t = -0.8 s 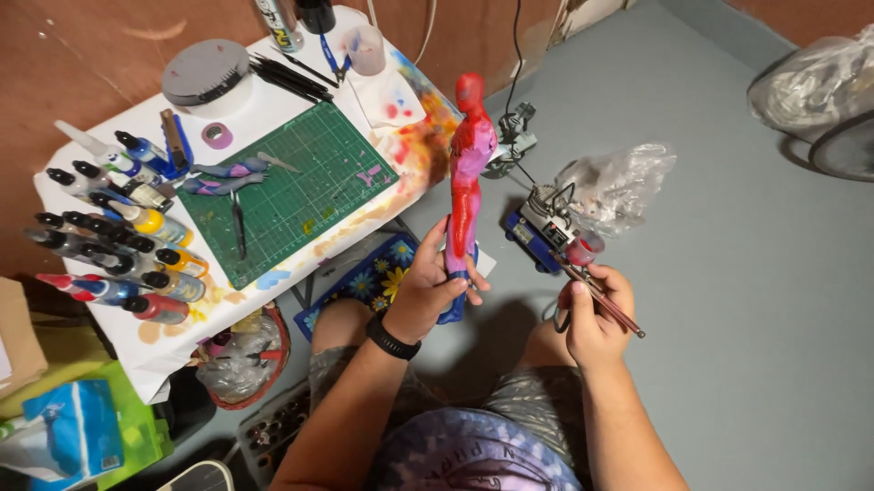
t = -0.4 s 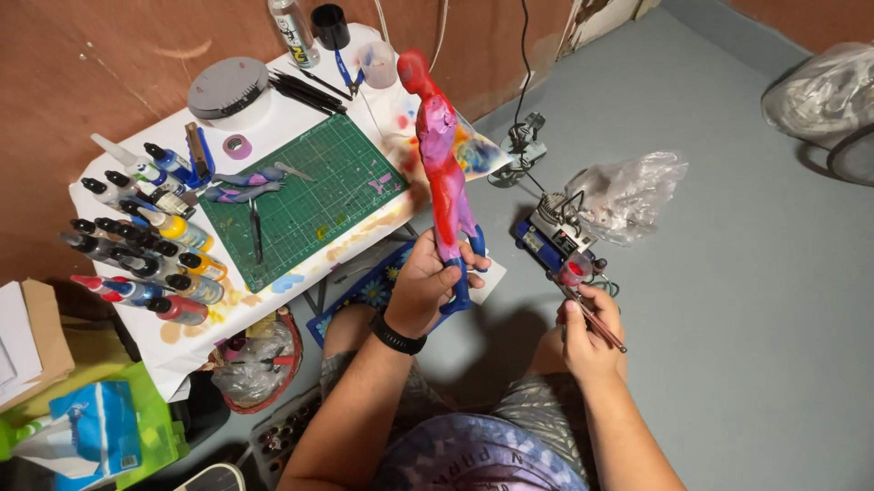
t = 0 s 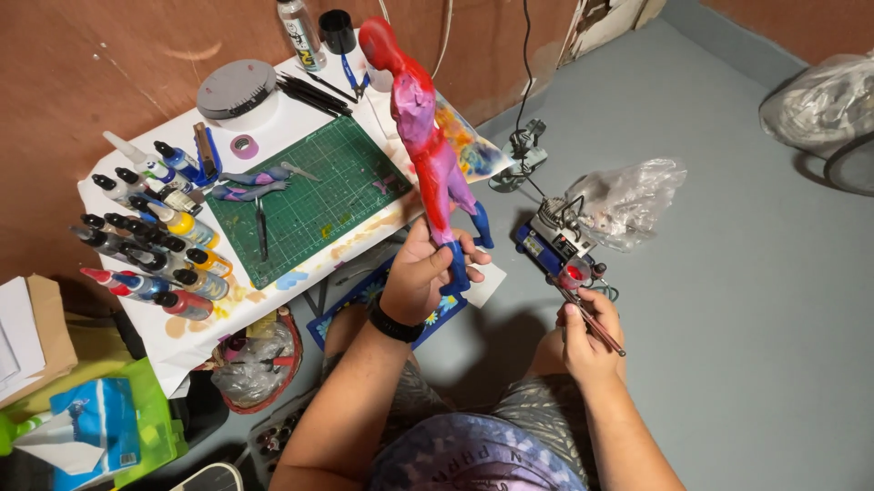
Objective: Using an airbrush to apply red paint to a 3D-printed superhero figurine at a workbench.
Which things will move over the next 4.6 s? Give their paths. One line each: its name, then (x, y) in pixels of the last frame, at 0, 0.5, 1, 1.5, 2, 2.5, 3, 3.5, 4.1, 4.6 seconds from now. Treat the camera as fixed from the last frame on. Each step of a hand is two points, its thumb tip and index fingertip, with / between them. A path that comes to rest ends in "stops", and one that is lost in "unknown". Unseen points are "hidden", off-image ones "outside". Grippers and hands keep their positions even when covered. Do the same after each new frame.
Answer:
red superhero figurine: (432, 158) (419, 150) (414, 152) (465, 168) (483, 180) (489, 184) (491, 184) (494, 188) stops
airbrush with red paint cup: (586, 312) (559, 324) (551, 322) (585, 290) (567, 270) (572, 268) (563, 276) (579, 264) (583, 259) (578, 256)
left hand: (449, 247)/(450, 214) (435, 245)/(443, 227) (429, 242)/(433, 228) (455, 259)/(460, 239) (465, 268)/(469, 252) (470, 269)/(475, 255) stops
right hand: (572, 304)/(580, 291) (546, 314)/(541, 304) (537, 314)/(531, 304) (569, 282)/(578, 263) (546, 260)/(554, 243) (551, 258)/(562, 246) (542, 268)/(554, 257) (556, 254)/(570, 244) (563, 247)/(573, 230) (560, 247)/(573, 238)

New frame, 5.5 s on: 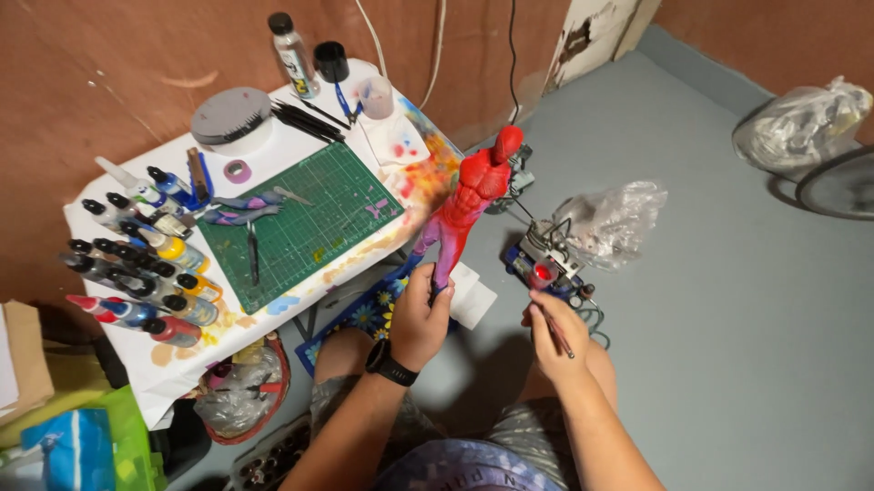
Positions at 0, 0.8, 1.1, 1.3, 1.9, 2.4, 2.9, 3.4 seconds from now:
red superhero figurine: (460, 215) (281, 103) (269, 107) (283, 111) (302, 119) (303, 110) stops
airbrush with red paint cup: (549, 318) (525, 332) (526, 328) stops
left hand: (443, 288)/(442, 271) (333, 165)/(332, 152) (327, 157)/(325, 144) (342, 156)/(332, 140) (354, 158)/(351, 158) (354, 159)/(348, 173) (355, 161)/(349, 169) (356, 163)/(350, 166)
right hand: (532, 307)/(529, 294) (514, 329)/(505, 320) (514, 325)/(507, 317) stops

